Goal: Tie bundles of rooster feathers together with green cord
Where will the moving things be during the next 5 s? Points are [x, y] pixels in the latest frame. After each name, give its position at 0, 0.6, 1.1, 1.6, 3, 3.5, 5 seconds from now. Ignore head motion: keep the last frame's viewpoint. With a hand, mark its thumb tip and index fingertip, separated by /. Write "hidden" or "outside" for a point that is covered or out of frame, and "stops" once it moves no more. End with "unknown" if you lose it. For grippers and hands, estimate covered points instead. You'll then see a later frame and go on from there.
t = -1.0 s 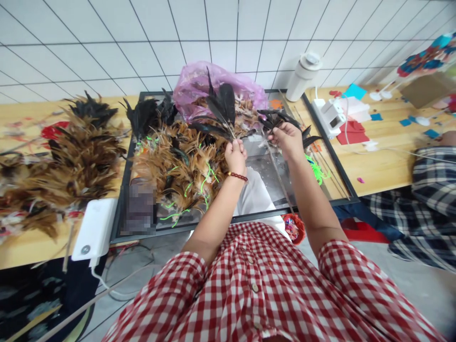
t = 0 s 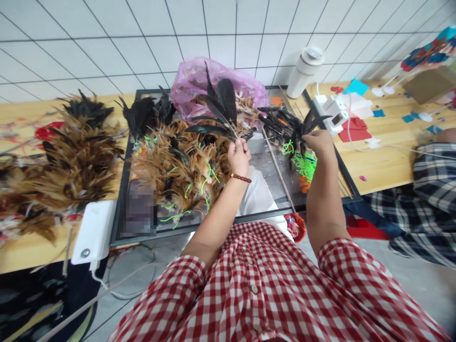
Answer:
bundle of black feathers: [222, 112] [240, 116] [232, 117] [230, 113] [238, 110] [230, 116] [250, 120]
small bunch of black feathers: [311, 123] [276, 111] [276, 113] [280, 113] hidden hidden hidden
left hand: [237, 136]/[243, 143] [248, 141]/[252, 146] [244, 141]/[248, 145] [241, 138]/[246, 143] [244, 138]/[248, 132] [241, 141]/[245, 142] [254, 145]/[257, 149]
right hand: [302, 139]/[303, 142] [265, 132]/[271, 136] [264, 128]/[273, 135] [270, 124]/[280, 130] [260, 153]/[263, 153] [268, 135]/[274, 134] [287, 165]/[292, 169]

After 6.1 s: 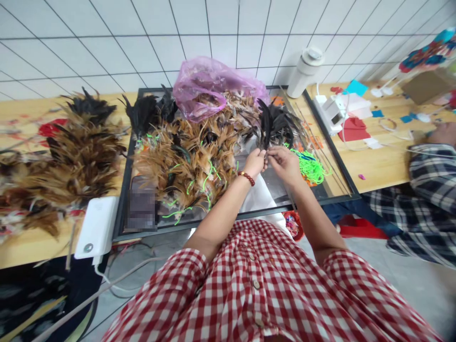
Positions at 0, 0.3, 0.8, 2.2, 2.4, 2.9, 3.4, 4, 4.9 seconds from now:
bundle of black feathers: [266, 127] [262, 128] [274, 129] [228, 119] [230, 118] [239, 119] [253, 115] [243, 123] [242, 118]
broad black feather: hidden hidden hidden [272, 118] [275, 112] [281, 110] hidden hidden hidden
left hand: [264, 151]/[265, 155] [262, 149]/[263, 153] [267, 151]/[266, 156] [247, 140]/[249, 144] [246, 143]/[249, 146] [251, 144]/[254, 148] [259, 145]/[256, 151] [251, 147]/[255, 150] [252, 144]/[254, 149]
right hand: [270, 157]/[265, 155] [272, 150]/[267, 150] [273, 151]/[268, 150] [278, 129]/[277, 122] [277, 122]/[277, 120] [272, 120]/[277, 122] [255, 139]/[264, 138] [273, 138]/[266, 143] [298, 133]/[298, 133]

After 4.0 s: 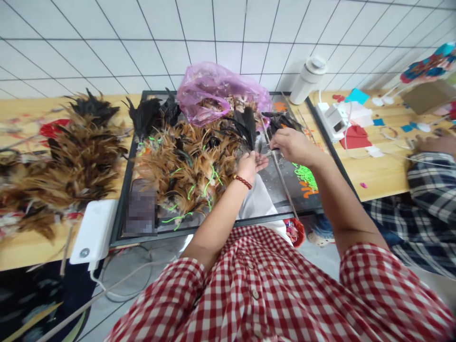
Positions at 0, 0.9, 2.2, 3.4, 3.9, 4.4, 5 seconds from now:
bundle of black feathers: [247, 128] [245, 124] [238, 126] [255, 126] [224, 123] [230, 121] [239, 119]
black feather: hidden [291, 124] [278, 121] [271, 123] hidden hidden hidden
left hand: [254, 152]/[258, 155] [255, 150]/[257, 155] [250, 149]/[253, 153] [257, 151]/[260, 155] [237, 137]/[242, 147] unknown
right hand: [276, 145]/[269, 149] [300, 139]/[301, 139] [270, 134]/[276, 137] [255, 138]/[260, 141] [266, 146]/[266, 147] [277, 138]/[274, 142] [270, 146]/[272, 145]

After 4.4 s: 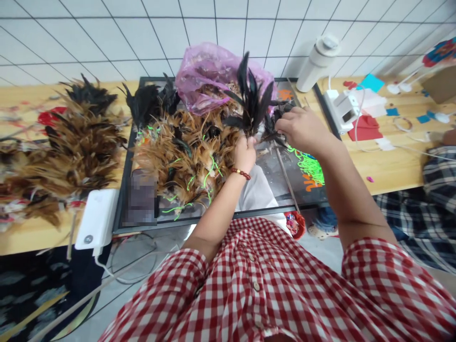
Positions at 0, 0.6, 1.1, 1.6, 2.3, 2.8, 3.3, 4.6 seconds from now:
bundle of black feathers: [230, 110] [240, 107] [232, 103] [264, 113] [218, 106] [231, 111] [255, 112] [255, 110]
black feather: hidden hidden hidden hidden [266, 126] [274, 115] [274, 114] hidden
right hand: [279, 128]/[276, 133] [272, 137]/[274, 136] [279, 132]/[275, 132] [276, 128]/[271, 126] [272, 146]/[273, 149] [272, 139]/[280, 131] [257, 143]/[261, 139] [289, 132]/[285, 133]

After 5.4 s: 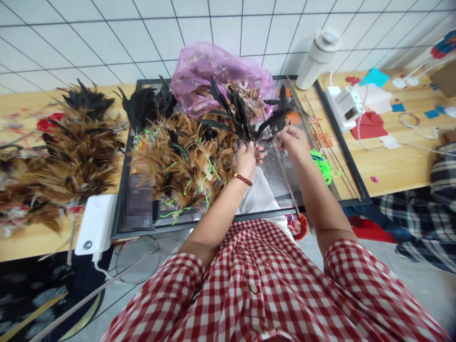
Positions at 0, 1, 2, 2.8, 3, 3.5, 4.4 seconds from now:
bundle of black feathers: [239, 118] [267, 115] [286, 118] [271, 172] [268, 172] [257, 168] [259, 174]
piece of green cord: hidden hidden hidden hidden hidden [293, 147] [319, 132]
left hand: [253, 140]/[255, 147] [267, 140]/[266, 150] [261, 136]/[258, 143] [269, 132]/[268, 143] [268, 128]/[269, 136] [251, 127]/[253, 138] [266, 134]/[262, 145]
right hand: [275, 132]/[280, 138] [272, 150]/[266, 146] [267, 151]/[254, 153] [264, 149]/[263, 159] [263, 153]/[263, 160] [293, 146]/[291, 149] [329, 130]/[322, 126]

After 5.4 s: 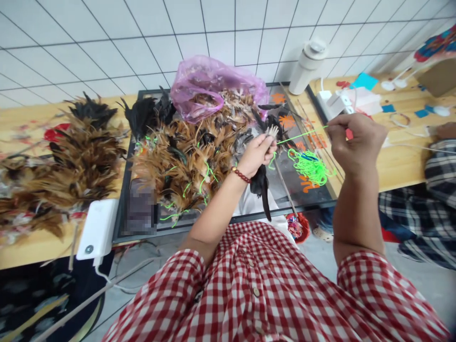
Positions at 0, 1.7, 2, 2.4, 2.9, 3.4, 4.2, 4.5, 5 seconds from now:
dark brown feather: hidden [295, 110] [287, 127] [271, 162] hidden hidden hidden hidden hidden
long black feather: hidden [270, 104] [270, 104] [270, 104] [269, 106] [269, 107] [264, 126] [267, 115] [285, 178]
left hand: [280, 135]/[275, 145] [260, 137]/[260, 144] [256, 139]/[256, 147] [262, 137]/[260, 146] [268, 144]/[266, 153] [257, 142]/[256, 151] [250, 137]/[250, 147] [252, 138]/[251, 149] [261, 142]/[263, 149]
right hand: [334, 127]/[325, 128] [306, 120]/[305, 116] unknown

